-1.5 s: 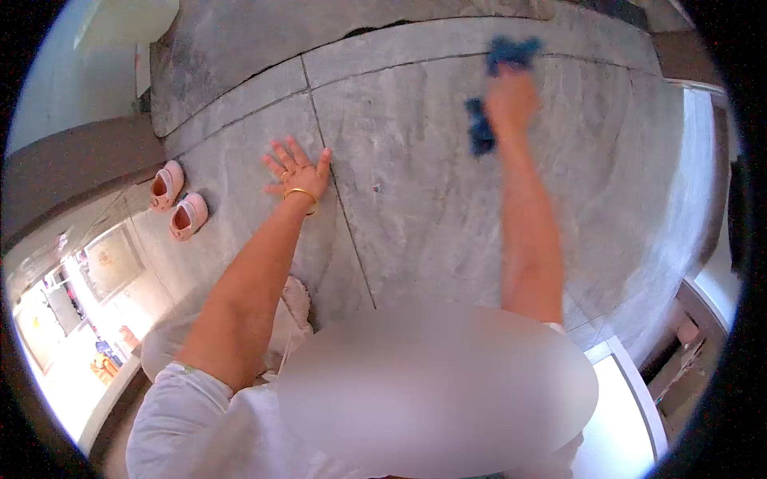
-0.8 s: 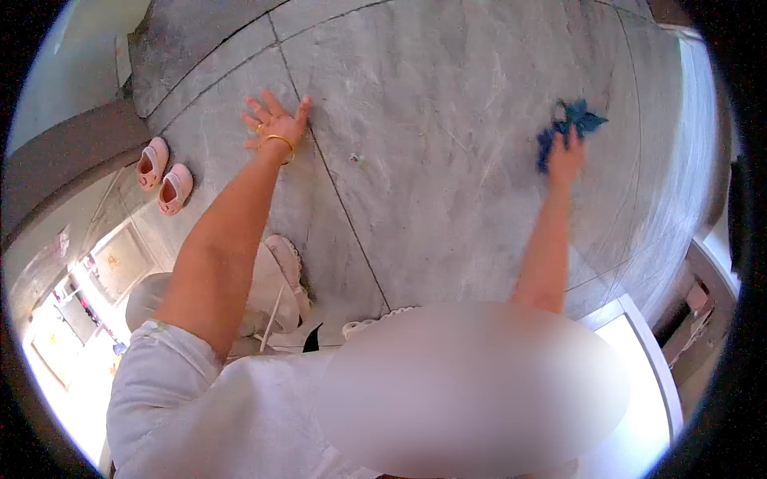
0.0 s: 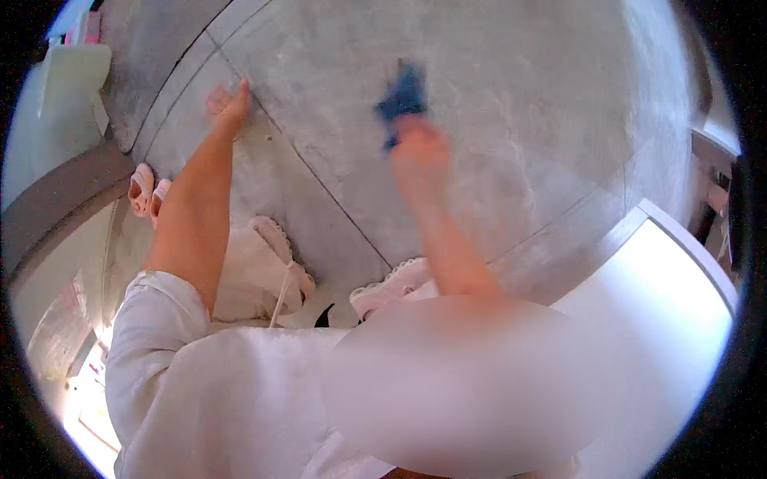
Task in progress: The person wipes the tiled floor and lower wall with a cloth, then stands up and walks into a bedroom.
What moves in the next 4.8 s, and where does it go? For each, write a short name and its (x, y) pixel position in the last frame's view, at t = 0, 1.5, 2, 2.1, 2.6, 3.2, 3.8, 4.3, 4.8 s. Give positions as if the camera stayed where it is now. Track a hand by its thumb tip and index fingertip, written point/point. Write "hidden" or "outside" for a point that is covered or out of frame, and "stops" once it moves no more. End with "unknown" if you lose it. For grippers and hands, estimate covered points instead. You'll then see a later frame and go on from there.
blue cleaning cloth: (404, 102) (458, 210) (403, 246) (472, 254) (416, 293) (431, 281) (491, 231) (531, 289) (493, 334)
left hand: (248, 82)/(217, 87) (401, 142)/(396, 73) unknown
right hand: (408, 141)/(408, 128) (470, 224)/(473, 208) (409, 270)/(409, 255) (477, 269)/(484, 256) (400, 301)/(420, 294) (419, 294)/(434, 280) (475, 236)/(493, 225) (524, 291)/(534, 287) (485, 340)/(498, 341)

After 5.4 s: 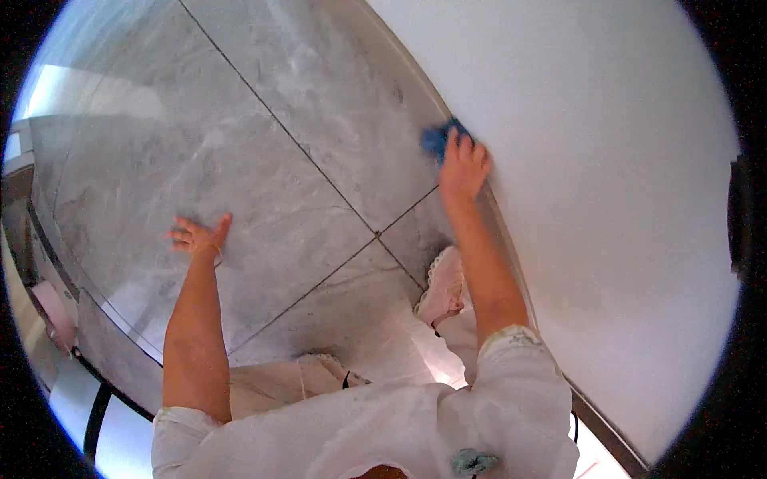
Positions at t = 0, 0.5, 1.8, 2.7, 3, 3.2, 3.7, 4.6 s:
blue cleaning cloth: (445, 139) (424, 146) (419, 182) (327, 276) (305, 125) (378, 222) (500, 234) (509, 247)
right hand: (454, 154)/(454, 132) (435, 173)/(434, 153) (425, 201)/(426, 178) (334, 291)/(324, 276) (309, 150)/(305, 131) (386, 255)/(380, 236) (502, 250)/(511, 237) (506, 256)/(512, 243)

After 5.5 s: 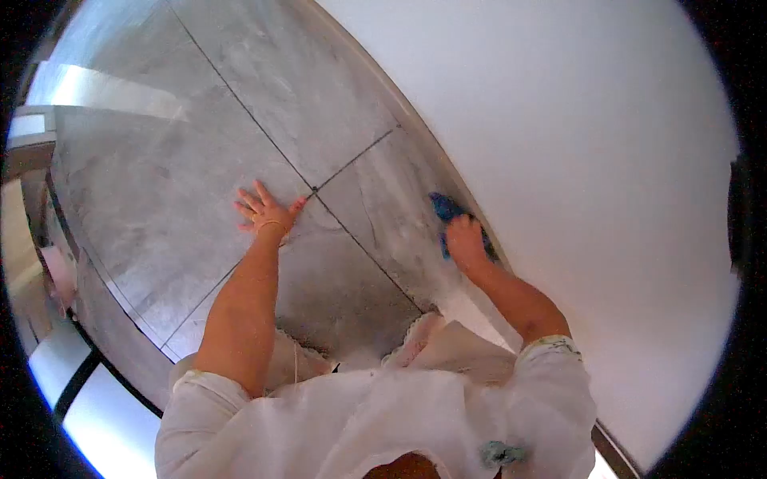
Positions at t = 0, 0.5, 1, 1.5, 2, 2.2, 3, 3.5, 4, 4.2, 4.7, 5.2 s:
blue cleaning cloth: (458, 222) (417, 174) (331, 73) (475, 255) (488, 241) (513, 292) (465, 246) (494, 281) (464, 274) (472, 276) (523, 336) (544, 352)
right hand: (455, 238)/(457, 230) (418, 193)/(422, 187) (331, 79)/(333, 72) (480, 271)/(481, 265) (490, 256)/(494, 243) (518, 299)/(526, 293) (463, 260)/(470, 248) (481, 294)/(491, 286) (465, 292)/(470, 268) (475, 287)/(477, 267) (518, 344)/(529, 338) (551, 359)/(550, 357)

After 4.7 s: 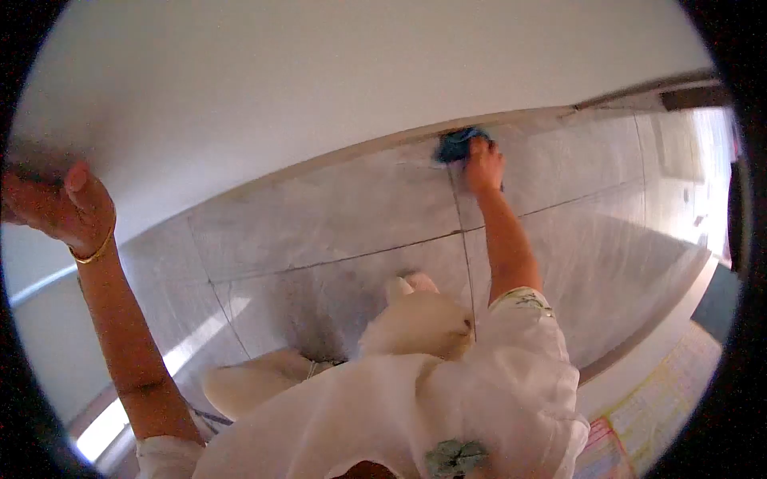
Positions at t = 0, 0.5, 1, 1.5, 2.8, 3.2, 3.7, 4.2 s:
blue cleaning cloth: (464, 147) (549, 111) (520, 117) (418, 148) (290, 147) (403, 116) (368, 149) (278, 206)
right hand: (474, 160)/(476, 138) (567, 105)/(569, 104) (542, 110)/(555, 111) (431, 138)/(440, 131) (286, 161)/(278, 139) (377, 118)/(408, 112) (373, 141)/(386, 121) (272, 192)/(271, 181)

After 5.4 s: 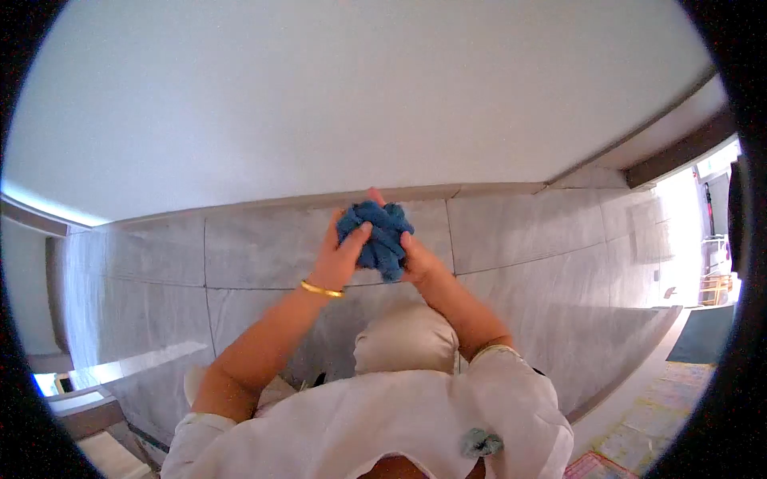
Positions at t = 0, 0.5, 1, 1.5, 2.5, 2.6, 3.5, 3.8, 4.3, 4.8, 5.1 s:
blue cleaning cloth: (376, 237) (557, 129) (564, 77) (557, 95) (467, 154) (405, 163) (597, 124) (328, 119) outside outside (302, 145)
left hand: (366, 225)/(361, 213) (274, 273)/(260, 251) (257, 296)/(244, 281) (259, 301)/(245, 287) (268, 311)/(254, 298) (268, 313)/(255, 299) (244, 302)/(234, 290) (253, 291)/(241, 277) (244, 290)/(237, 280) (231, 296)/(226, 283) (238, 296)/(231, 283)
right hand: (407, 235)/(373, 199) (542, 129)/(563, 118) (551, 81)/(572, 61) (543, 98)/(568, 88) (451, 158)/(468, 150) (391, 174)/(406, 157) (595, 110)/(597, 112) (330, 143)/(317, 121) outside outside (305, 165)/(295, 148)

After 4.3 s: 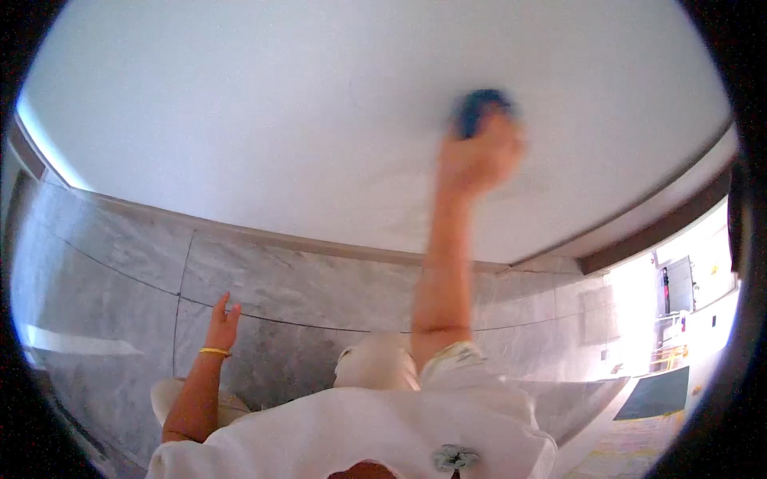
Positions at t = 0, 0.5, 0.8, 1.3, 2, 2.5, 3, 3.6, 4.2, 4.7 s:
blue cleaning cloth: (482, 114) (573, 117) (340, 196) (378, 134) (326, 179) (337, 119) (339, 248) (266, 240) (261, 220) (353, 265)
left hand: (236, 308)/(228, 296) (226, 309)/(220, 297) (234, 311)/(224, 297) (233, 309)/(223, 294) (224, 312)/(213, 296) (212, 318)/(201, 298) (227, 327)/(202, 321) (216, 333)/(179, 333) stops
right hand: (468, 124)/(486, 113) (567, 118)/(592, 118) (337, 213)/(333, 196) (376, 150)/(375, 133) (328, 196)/(317, 182) (341, 144)/(332, 116) (337, 251)/(338, 238) (268, 248)/(265, 236) (254, 239)/(253, 236) (356, 264)/(347, 258)

